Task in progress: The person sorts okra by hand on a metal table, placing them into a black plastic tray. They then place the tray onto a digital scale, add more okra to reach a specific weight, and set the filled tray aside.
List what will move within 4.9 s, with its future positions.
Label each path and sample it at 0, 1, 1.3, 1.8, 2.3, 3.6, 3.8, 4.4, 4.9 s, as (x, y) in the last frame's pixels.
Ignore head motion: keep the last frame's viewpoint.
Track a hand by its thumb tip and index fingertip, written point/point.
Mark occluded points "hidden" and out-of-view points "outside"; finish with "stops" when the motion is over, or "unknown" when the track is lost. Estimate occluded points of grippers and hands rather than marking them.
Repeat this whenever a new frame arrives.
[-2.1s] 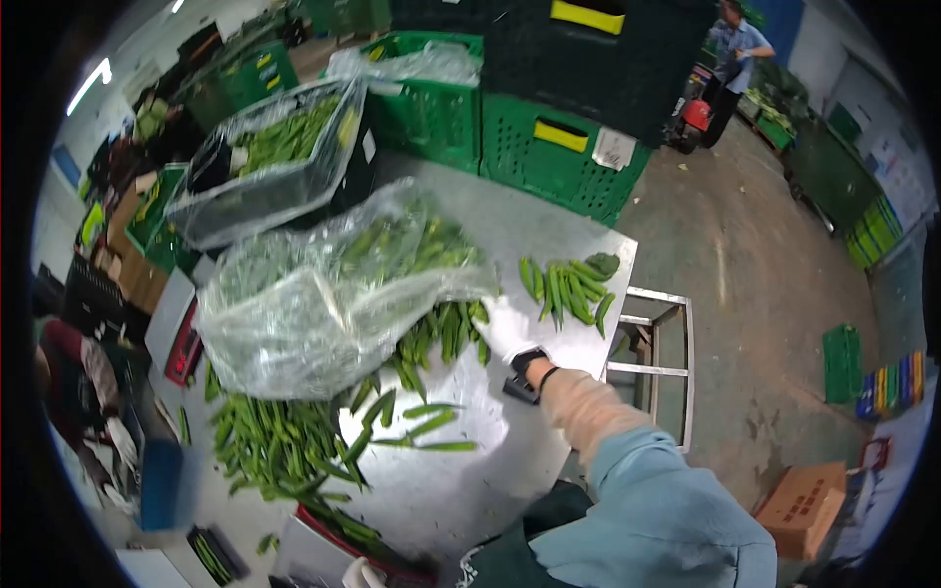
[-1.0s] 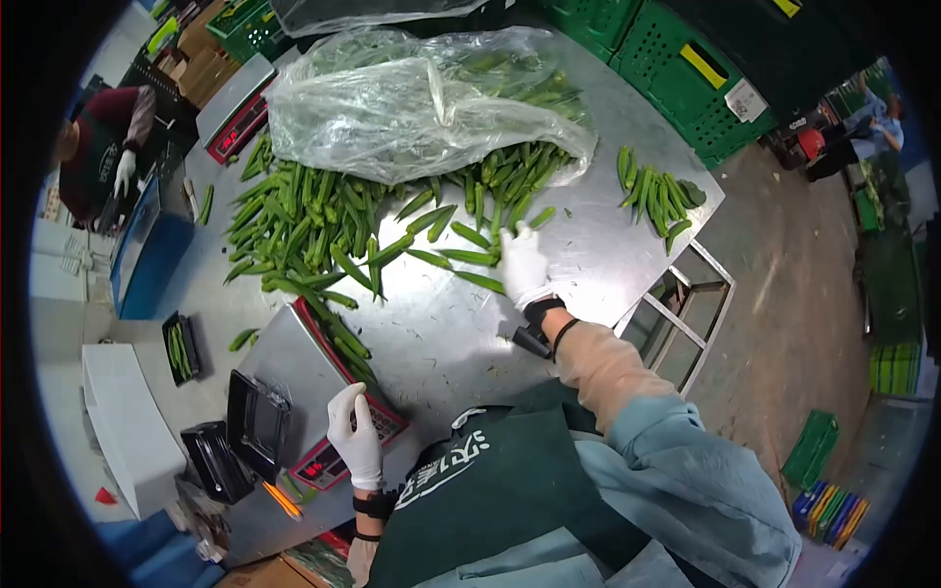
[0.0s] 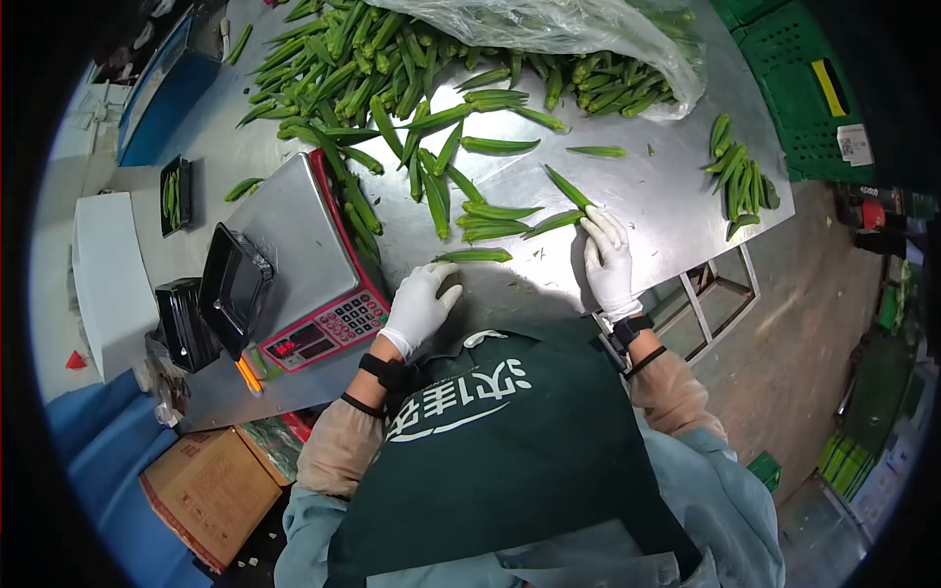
bunch of okra: (485, 213) (474, 218) (494, 215) (500, 222) (491, 206) (531, 146) (535, 160) (504, 250) (481, 248)
left hand: (458, 289)/(454, 269) (437, 153)/(437, 120) (450, 217)/(459, 173) (437, 244)/(437, 192) (432, 197)/(436, 177) (502, 127)/(508, 107) (504, 133)/(510, 115) (481, 274)/(494, 244) (478, 274)/(478, 235)
right hand: (590, 242)/(583, 221) (509, 117)/(497, 86) (552, 170)/(538, 143) (614, 214)/(620, 180) (616, 142)/(614, 135) (564, 174)/(571, 146) (545, 186)/(550, 152) (598, 154)/(605, 122) (611, 178)/(614, 162)

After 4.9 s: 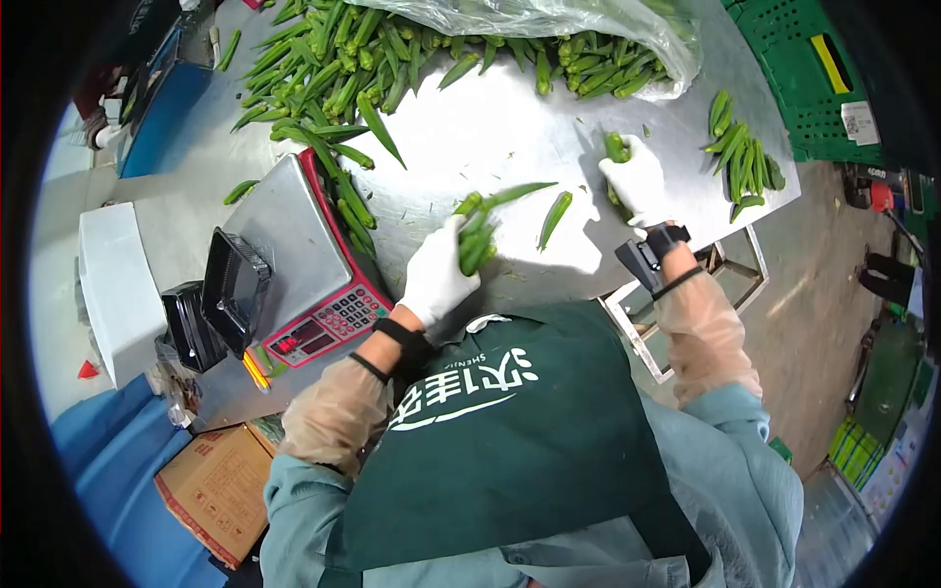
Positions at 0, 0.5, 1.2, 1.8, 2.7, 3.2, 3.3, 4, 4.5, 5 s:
black plastic tray: (235, 290) (235, 290) (235, 290) (235, 290) (203, 223) (178, 208) stops
black plastic tray: (191, 323) (191, 323) (191, 323) (191, 323) (191, 323) (191, 323) (191, 323) (161, 330) (229, 271) (222, 272)
bunch of okra: (475, 238) (430, 234) (216, 286) (232, 288) (199, 224) (176, 210) stops
okra pod: (554, 219) (554, 219) (554, 219) (554, 219) (564, 206) (570, 205) (572, 207) (557, 210) stops
left hand: (469, 265)/(468, 225) (374, 224)/(409, 209) (175, 272)/(205, 269) (168, 369)/(185, 350) (195, 287)/(203, 281) (171, 243)/(173, 243) (162, 283)/(158, 279) (166, 341)/(167, 338) (222, 279)/(207, 255) (329, 58)/(309, 50)
right hand: (604, 161)/(607, 145) (429, 207)/(412, 210) (183, 265)/(188, 273) (594, 211)/(580, 204) (552, 227)/(573, 202) (554, 227)/(576, 205) (555, 223)/(577, 204) (543, 227)/(566, 207) (543, 226)/(566, 209) (617, 48)/(625, 51)

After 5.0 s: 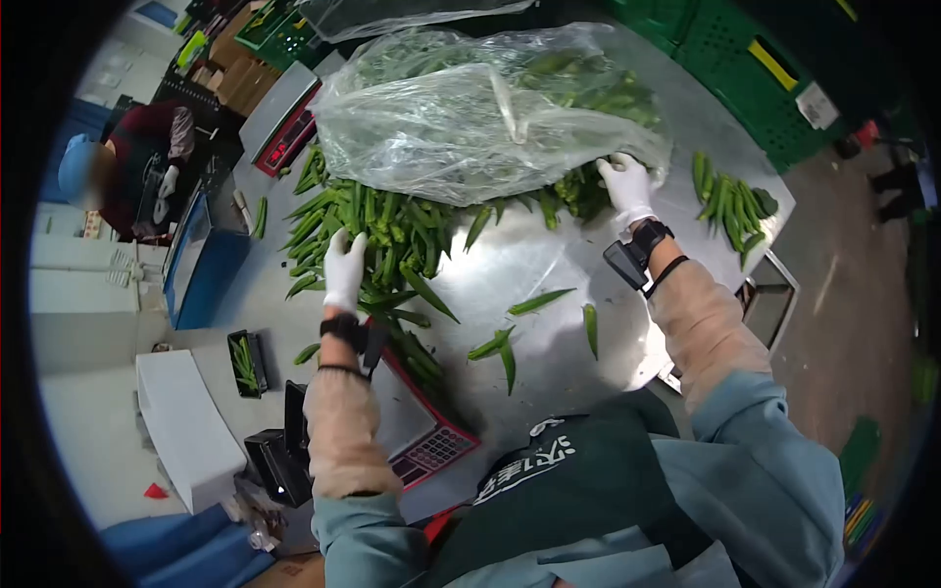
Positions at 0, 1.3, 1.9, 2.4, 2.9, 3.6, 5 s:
bunch of okra: (397, 243) (495, 285) (512, 327) (505, 337) (548, 337) (549, 349) (545, 359)
left hand: (366, 237)/(344, 229) (467, 251)/(450, 225) (542, 397)/(543, 360) (478, 356)/(460, 330) (524, 373)/(511, 342) (465, 379)/(450, 360) (496, 404)/(495, 386)
right hand: (598, 164)/(605, 161) (625, 298)/(634, 278) (597, 303)/(596, 280) (480, 277)/(465, 250) (606, 292)/(590, 270) (651, 305)/(652, 284) (642, 323)/(637, 310)

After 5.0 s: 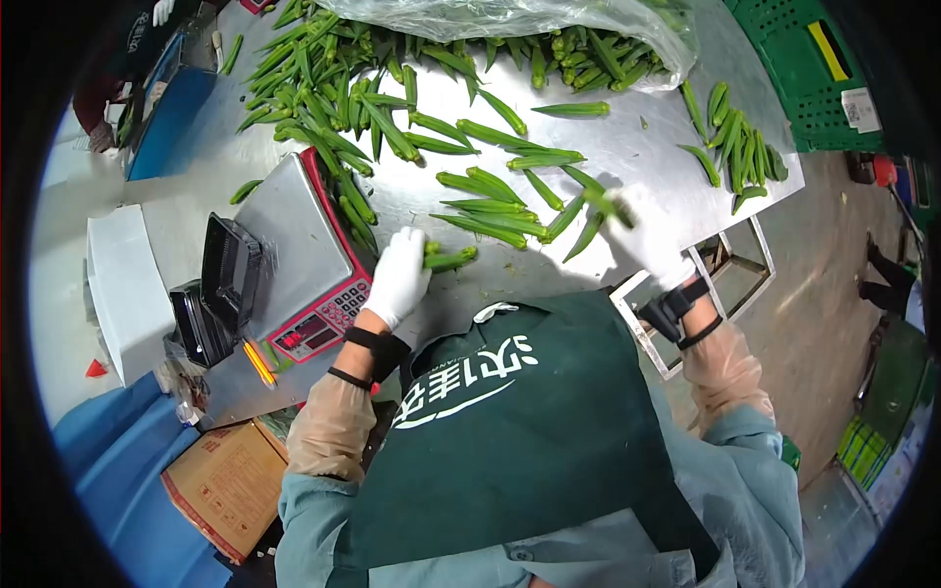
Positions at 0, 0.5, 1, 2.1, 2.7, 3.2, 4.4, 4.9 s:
bunch of okra: (493, 223) (509, 218) (519, 215) (507, 183) (506, 176) (475, 206) (222, 269) (226, 273)
left hand: (425, 265)/(428, 242) (479, 246)/(485, 227) (491, 229)/(496, 194) (475, 195)/(474, 161) (488, 198)/(478, 166) (453, 237)/(464, 220) (174, 276)/(199, 264) (172, 353)/(184, 336)
right hand: (615, 214)/(612, 197) (601, 236)/(597, 214) (599, 236)/(593, 217) (557, 230)/(552, 222) (549, 259)/(542, 242) (506, 232)/(506, 223) (179, 301)/(191, 289) (506, 219)/(494, 213)

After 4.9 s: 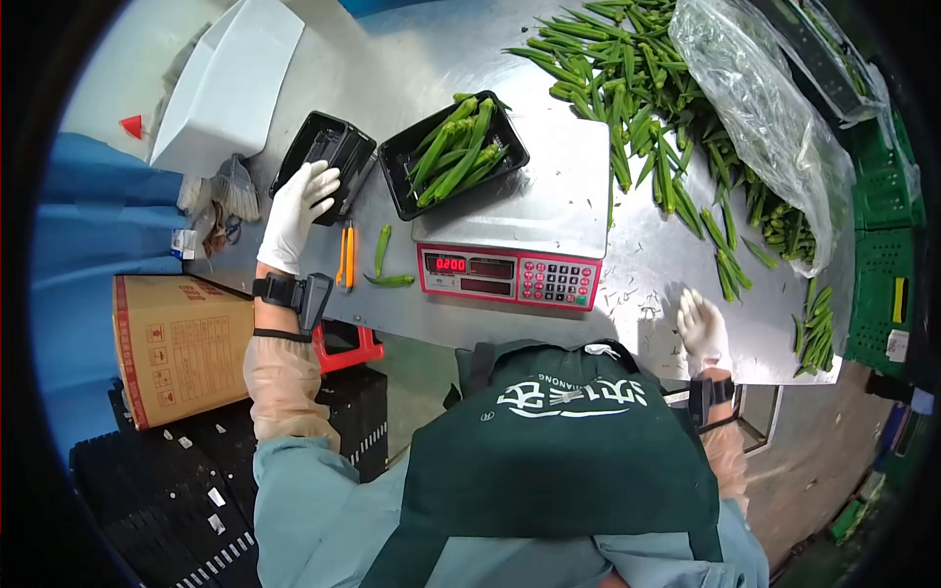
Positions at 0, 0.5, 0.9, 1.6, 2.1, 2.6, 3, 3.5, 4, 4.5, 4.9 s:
black plastic tray: (453, 153) (453, 155) (466, 169) (470, 177) (470, 177) (457, 130) (414, 52) (406, 46) stops
black plastic tray: (329, 159) (329, 159) (329, 159) (329, 159) (329, 159) (329, 159) (329, 159) (323, 170) (283, 126) (481, 168) (463, 153)
bunch of okra: (456, 150) (456, 151) (465, 166) (474, 176) (474, 176) (459, 118) (412, 49) (407, 42) stops
okra pod: hidden hidden (499, 146) (503, 151) (637, 240) (635, 261) (644, 255) (654, 256) (670, 288) (691, 327) (719, 318)
left hand: (308, 163)/(329, 162) (403, 190)/(404, 195) (416, 206)/(415, 202) (488, 178)/(483, 161) (398, 179)/(383, 161) (400, 163)/(409, 168) (402, 73)/(405, 84) (324, 168)/(324, 165) (296, 140)/(296, 140) (503, 207)/(505, 183) (647, 179)/(652, 159)
right hand: (703, 298)/(688, 287) (694, 319)/(685, 313) (694, 317)/(686, 315) (673, 270)/(667, 250) (648, 237)/(633, 234) (652, 259)/(636, 256) (658, 250)/(646, 249) (673, 243)/(650, 254) (690, 282)/(673, 283) (699, 303)/(691, 293) (722, 293)/(715, 286)

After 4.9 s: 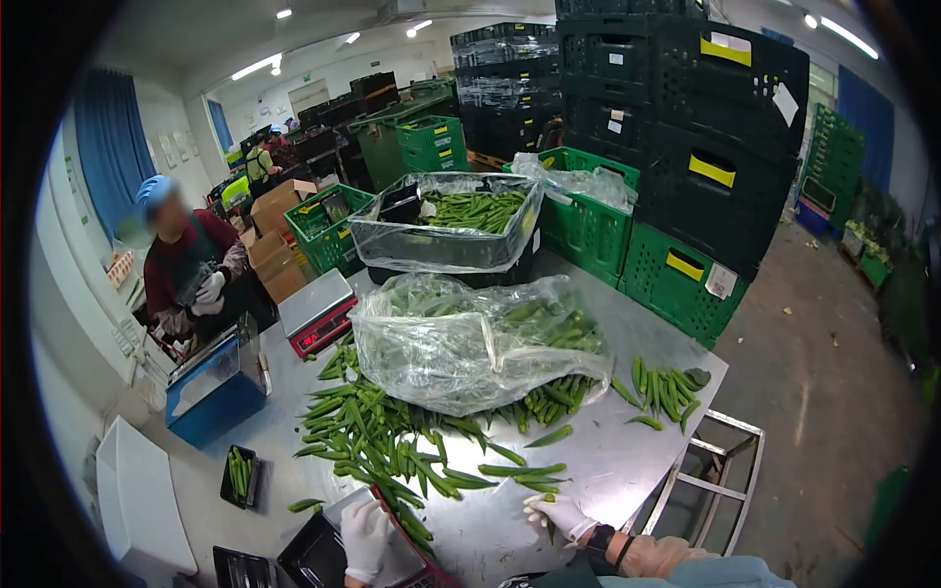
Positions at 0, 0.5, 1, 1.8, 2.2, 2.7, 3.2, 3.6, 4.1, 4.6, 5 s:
okra pod: (550, 514) (591, 411) (578, 376) (576, 380) (576, 386) (560, 404) (526, 507) (582, 479) (585, 480) (553, 470) (534, 460)
bunch of okra: hidden hidden hidden (514, 457) (514, 457) (509, 454) (509, 507) (507, 515) stops
left hand: (385, 518)/(377, 506) (454, 445)/(438, 424) (460, 418)/(440, 401) (456, 422)/(443, 409) (464, 420)/(447, 412) (465, 433)/(454, 414) (506, 523)/(502, 490) (493, 563)/(481, 537) (454, 544)/(449, 530) (465, 529)/(454, 517) (461, 520)/(447, 512)
right hand: (532, 503)/(525, 502) (582, 413)/(582, 407) (573, 378)/(579, 373) (570, 385)/(571, 378) (569, 389)/(571, 377) (554, 408)/(554, 396) (530, 509)/(510, 496) (576, 483)/(565, 469) (577, 484)/(569, 473) (550, 456)/(536, 457) (533, 471)/(525, 463)

